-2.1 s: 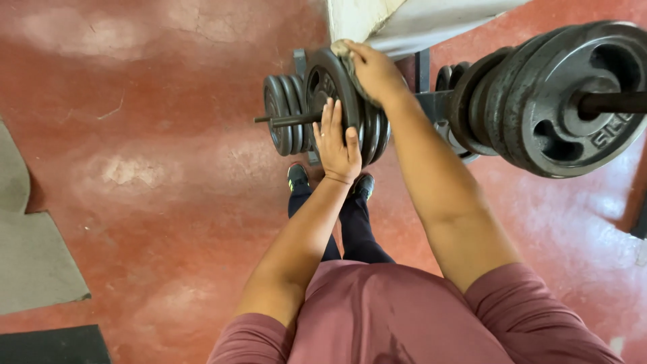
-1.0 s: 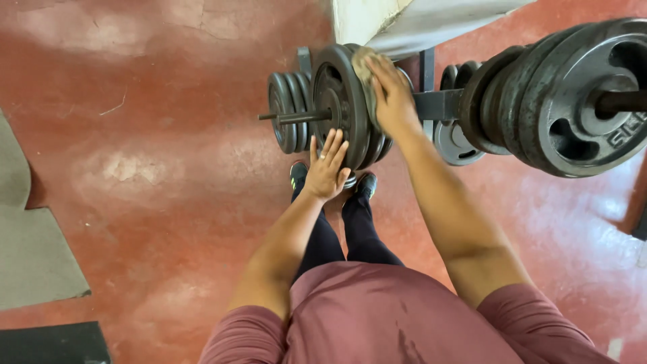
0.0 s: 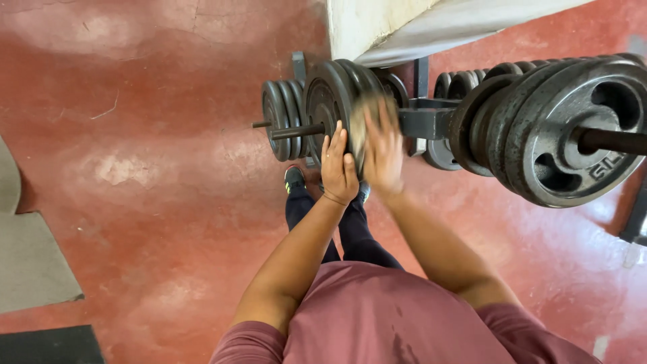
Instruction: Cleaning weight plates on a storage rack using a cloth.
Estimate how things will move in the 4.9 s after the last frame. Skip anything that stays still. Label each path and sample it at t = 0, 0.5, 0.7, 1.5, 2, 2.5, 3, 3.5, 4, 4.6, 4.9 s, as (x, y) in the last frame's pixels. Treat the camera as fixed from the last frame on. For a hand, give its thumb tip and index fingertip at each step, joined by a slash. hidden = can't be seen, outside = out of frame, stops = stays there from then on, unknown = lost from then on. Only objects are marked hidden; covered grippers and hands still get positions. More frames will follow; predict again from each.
beige cleaning cloth: (367, 121) (354, 73) (360, 70) (380, 123) (366, 60) (353, 61) (367, 48) (376, 75) (353, 53) (343, 50) (360, 73)
left hand: (350, 154)/(345, 130) (353, 173)/(351, 149) (353, 170)/(350, 149) (358, 163)/(353, 129) (362, 159)/(356, 132) (362, 158)/(356, 129) (357, 139)/(348, 112) (362, 111)/(347, 84) (376, 132)/(356, 100) (368, 134)/(360, 107) (371, 138)/(364, 114)
right hand: (363, 136)/(364, 111) (356, 60)/(350, 55) (362, 57)/(354, 48) (381, 134)/(380, 111) (374, 69)/(371, 51) (354, 54)/(353, 32) (375, 38)/(372, 32) (379, 88)/(382, 65) (358, 53)/(358, 40) (349, 49)/(348, 19) (358, 84)/(359, 48)

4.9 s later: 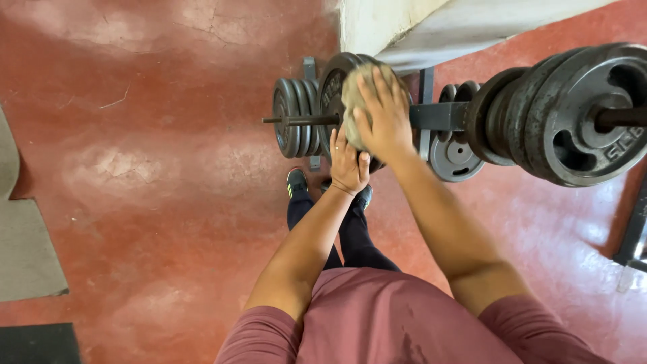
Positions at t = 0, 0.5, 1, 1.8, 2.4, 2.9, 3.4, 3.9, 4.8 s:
beige cleaning cloth: (359, 99) (356, 78) (362, 114) (360, 107) (379, 151) (625, 57) (551, 69) (544, 67) (539, 80)
left hand: (367, 157)/(362, 135) (365, 164)/(362, 135) (352, 162)/(348, 135) (352, 158)/(351, 114) (391, 132)/(388, 129) (600, 71)/(605, 13) (548, 70)/(541, 4) (531, 63)/(531, 6) (530, 74)/(529, 5)
right hand: (357, 108)/(359, 77) (358, 80)/(363, 60) (355, 119)/(372, 92) (344, 122)/(368, 86) (380, 149)/(379, 128) (587, 90)/(619, 53) (549, 96)/(586, 72) (523, 102)/(535, 65) (511, 107)/(528, 71)

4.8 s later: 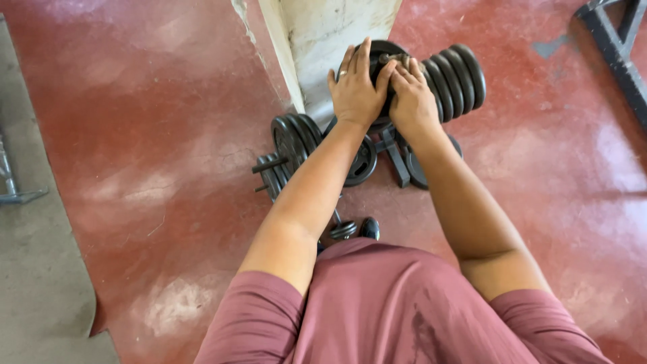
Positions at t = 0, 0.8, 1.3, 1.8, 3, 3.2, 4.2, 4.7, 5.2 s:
beige cleaning cloth: (397, 64) (399, 78) (401, 115) (405, 80) (439, 126) (441, 110) (409, 104) (409, 102) (408, 111)
left hand: (394, 65)/(368, 37) (390, 64)/(365, 39) (390, 74)/(364, 48) (392, 67)/(367, 39) (391, 84)/(378, 61) (432, 106)/(428, 84) (418, 112)/(402, 102) (424, 103)/(400, 98) (419, 109)/(396, 103)
right hand: (395, 85)/(389, 64) (396, 98)/(401, 71) (414, 101)/(406, 81) (401, 98)/(402, 75) (445, 108)/(440, 102) (441, 102)/(441, 91) (402, 141)/(399, 102) (402, 147)/(400, 102) (401, 151)/(398, 106)

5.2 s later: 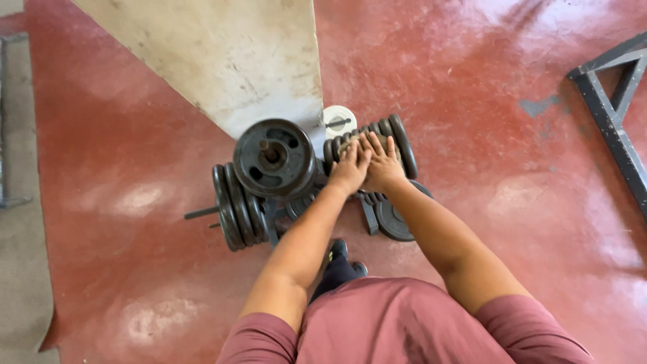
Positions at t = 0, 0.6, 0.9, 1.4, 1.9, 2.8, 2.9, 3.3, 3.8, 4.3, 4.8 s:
beige cleaning cloth: (364, 150) (358, 158) (349, 154) (348, 149) (340, 141) (333, 160) (329, 163) (327, 152) (334, 140) (345, 135) (345, 155)
left hand: (369, 150)/(354, 142) (367, 160)/(351, 144) (371, 177)/(345, 141) (369, 174)/(355, 136) (354, 143)/(344, 133) (351, 175)/(339, 153) (349, 174)/(336, 154) (344, 159)/(328, 146) (347, 140)/(337, 136) (359, 138)/(353, 131) (364, 172)/(356, 154)
right hand: (359, 187)/(357, 144) (366, 151)/(364, 129) (358, 142)/(357, 131) (357, 143)/(358, 120) (356, 143)/(358, 128) (357, 141)/(359, 132) (357, 141)/(358, 132) (355, 142)/(357, 134) (355, 142)/(356, 132) (358, 142)/(361, 119) (358, 137)/(358, 118)

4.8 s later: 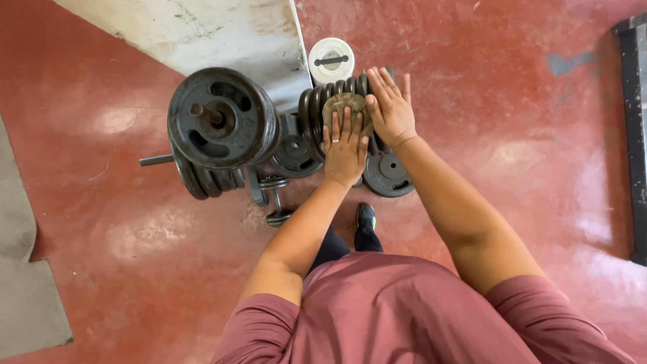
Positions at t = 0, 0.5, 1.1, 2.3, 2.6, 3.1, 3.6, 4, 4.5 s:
beige cleaning cloth: (346, 113) (381, 107) (375, 84) (372, 92) (373, 99) (381, 121) (381, 139) (365, 106) (377, 119)
left hand: (365, 138)/(358, 114) (375, 119)/(368, 91) (353, 115)/(344, 95) (352, 121)/(348, 98) (350, 120)/(346, 98) (350, 118)/(346, 96) (355, 112)/(347, 97) (364, 116)/(357, 96) (364, 118)/(361, 97)
right hand: (367, 98)/(370, 71) (405, 124)/(400, 109) (356, 92)/(365, 82) (359, 110)/(375, 84) (362, 116)/(375, 89) (370, 142)/(379, 112) (368, 156)/(378, 131) (367, 123)/(367, 106) (375, 112)/(374, 110)

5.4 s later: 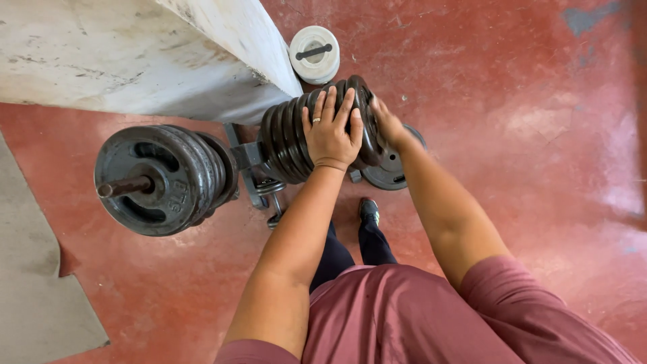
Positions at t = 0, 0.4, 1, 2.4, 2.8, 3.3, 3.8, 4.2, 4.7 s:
beige cleaning cloth: (372, 113) (380, 148) (374, 150) (371, 111) (371, 114) (372, 110) (377, 124) (392, 135) (371, 117)
right hand: (375, 101)/(370, 96) (384, 152)/(380, 144) (376, 163)/(373, 143) (366, 124)/(368, 117) (364, 120)/(363, 116) (367, 116)/(364, 118) (368, 136)/(368, 134) (406, 122)/(401, 113) (371, 126)/(369, 115)

